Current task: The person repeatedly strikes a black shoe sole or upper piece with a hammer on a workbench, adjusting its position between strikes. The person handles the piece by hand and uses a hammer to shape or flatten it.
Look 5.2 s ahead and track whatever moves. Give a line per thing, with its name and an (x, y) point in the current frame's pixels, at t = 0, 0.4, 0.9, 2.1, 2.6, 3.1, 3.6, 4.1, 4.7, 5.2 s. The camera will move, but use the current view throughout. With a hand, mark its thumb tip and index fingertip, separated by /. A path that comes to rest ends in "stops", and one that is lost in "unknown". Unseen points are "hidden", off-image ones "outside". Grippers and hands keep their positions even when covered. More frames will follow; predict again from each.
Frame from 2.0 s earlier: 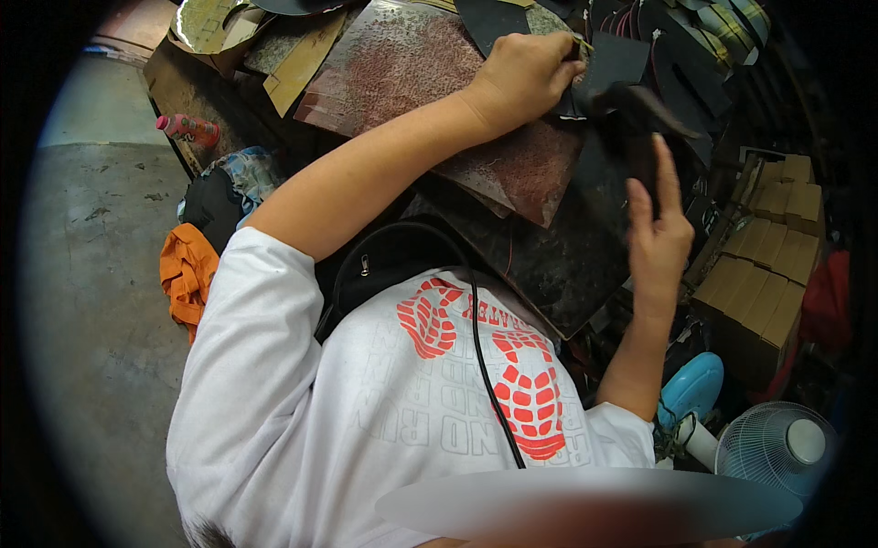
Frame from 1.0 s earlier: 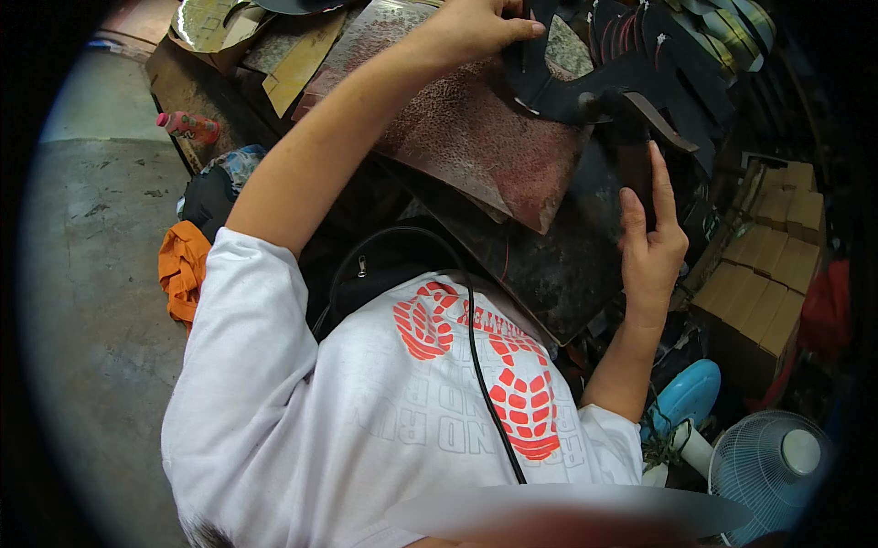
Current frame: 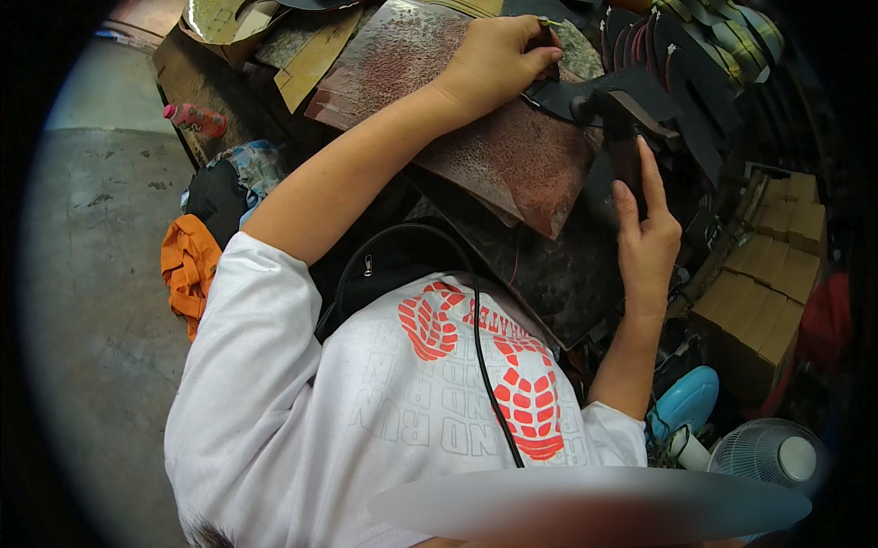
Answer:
claw hammer with dark handle: (624, 148) (750, 198) (628, 147) (798, 326) (631, 150) (793, 247) (636, 148) (635, 150) (654, 165) (630, 154)
thin metal punch with yellow end: (549, 33) (593, 60) (547, 33) (573, 41) (553, 33) (573, 40) (561, 35) (518, 50) (549, 15) (552, 28)
black U-shaped shoe upper: (557, 99) (557, 99) (557, 99) (557, 99) (557, 99) (557, 99) (557, 99) (557, 99) (553, 81) (555, 90)
left hand: (558, 54)/(555, 45) (577, 71)/(585, 62) (550, 43)/(550, 48) (578, 61)/(573, 50) (562, 46)/(555, 50) (582, 61)/(574, 53) (570, 46)/(567, 47) (513, 36)/(518, 39) (556, 34)/(553, 40) (563, 41)/(561, 38)
right hand: (623, 190)/(650, 149) (722, 197)/(719, 155) (620, 185)/(647, 142) (809, 333)/(814, 246) (627, 187)/(655, 144) (763, 260)/(761, 219) (626, 189)/(654, 145) (626, 184)/(654, 144) (637, 198)/(668, 160) (622, 189)/(651, 148)

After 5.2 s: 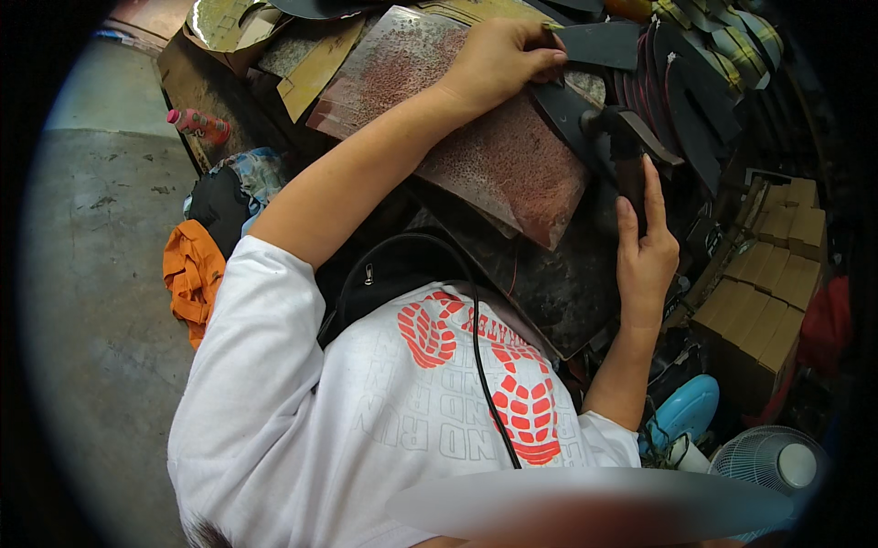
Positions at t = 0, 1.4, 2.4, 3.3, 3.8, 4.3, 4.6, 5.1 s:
claw hammer with dark handle: (628, 164) (637, 156) (645, 162) (642, 163) (678, 165) (668, 173) (795, 343) (663, 150)
thin metal punch with yellow end: (551, 38) (552, 41) (561, 47) (565, 49) (614, 85) (579, 55) (613, 77) (584, 40)
black U-shaped shoe upper: (554, 101) (564, 109) (564, 109) (564, 109) (564, 109) (564, 109) (564, 109) (576, 117)
left hand: (562, 51)/(560, 48) (558, 52)/(555, 59) (567, 56)/(561, 63) (575, 62)/(568, 69) (600, 90)/(603, 81) (590, 69)/(583, 67) (610, 97)/(608, 82) (594, 60)/(588, 61)
right hand: (621, 200)/(650, 159) (628, 196)/(655, 155) (642, 205)/(666, 167) (635, 205)/(661, 165) (674, 201)/(701, 166) (665, 220)/(681, 192) (797, 350)/(770, 242) (655, 171)/(654, 152)

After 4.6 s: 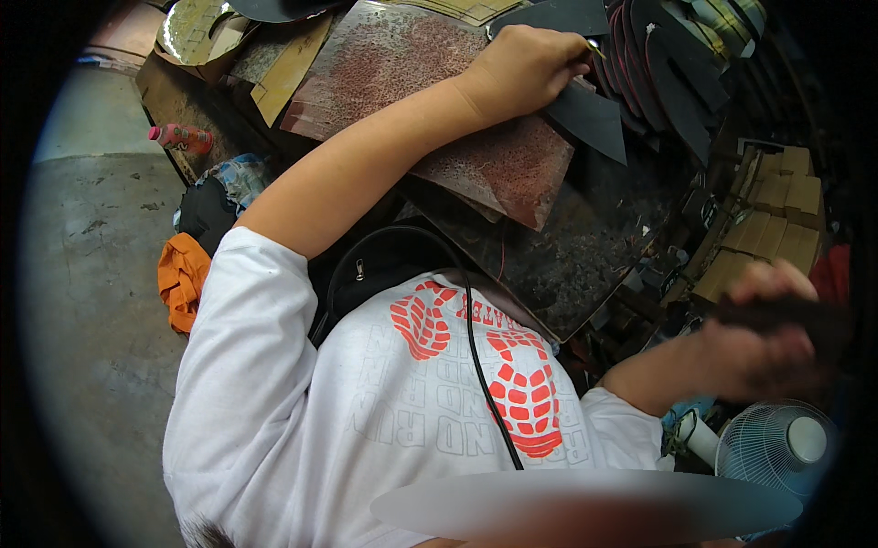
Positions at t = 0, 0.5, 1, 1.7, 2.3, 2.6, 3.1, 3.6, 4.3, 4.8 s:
claw hammer with dark handle: (798, 318) (647, 120) (610, 128) (796, 268) (614, 135) (617, 135) (654, 127) (666, 134) (620, 143) (752, 191)
thin metal punch with yellow end: (589, 49) (556, 15) (517, 9) (564, 40) (520, 14) (525, 20) (571, 44) (533, 23) (536, 22) (589, 57)
black U-shaped shoe upper: (573, 104) (552, 94) (511, 79) (520, 89) stops
left hand: (587, 71)/(584, 55) (568, 34)/(563, 36) (524, 23)/(522, 29) (549, 56)/(556, 45) (538, 26)/(536, 24) (540, 38)/(535, 32) (549, 57)/(558, 46) (545, 40)/(542, 36) (549, 37)/(546, 36) (573, 65)/(576, 55)
right hand: (801, 327)/(766, 210) (640, 143)/(639, 124) (610, 160)/(634, 119) (808, 250)/(802, 184) (611, 166)/(635, 127) (626, 177)/(646, 139) (630, 160)/(662, 118) (662, 185)/(676, 149) (614, 184)/(637, 144) (711, 208)/(720, 159)

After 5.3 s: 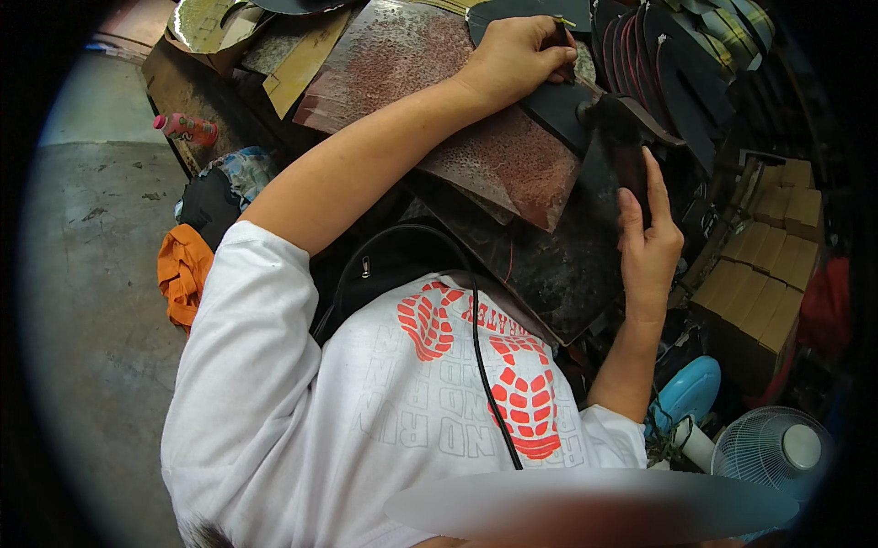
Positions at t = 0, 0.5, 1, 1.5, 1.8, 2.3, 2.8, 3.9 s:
claw hammer with dark handle: (628, 156) (664, 145) (629, 201) (609, 201) stops
thin metal punch with yellow end: (562, 36) (602, 64) (473, 1) outside (653, 3) outside outside (467, 32)
black U-shaped shoe upper: (551, 103) (551, 103) (551, 103) (672, 21) (673, 56) stops
black U-shaped shoe upper: (295, 5) (295, 5) (295, 5) (295, 5) (295, 5) (295, 5) (320, 4) (552, 110)
left hand: (573, 52)/(572, 48) (589, 73)/(596, 63) outside outside (661, 34)/(646, 17) outside outside (486, 63)/(470, 36)
right hand: (624, 200)/(646, 164) (665, 188)/(690, 154) (624, 224)/(642, 191) (582, 232)/(603, 199) (575, 252)/(594, 222) (577, 239)/(595, 202) (582, 239)/(596, 203) (604, 234)/(631, 198)

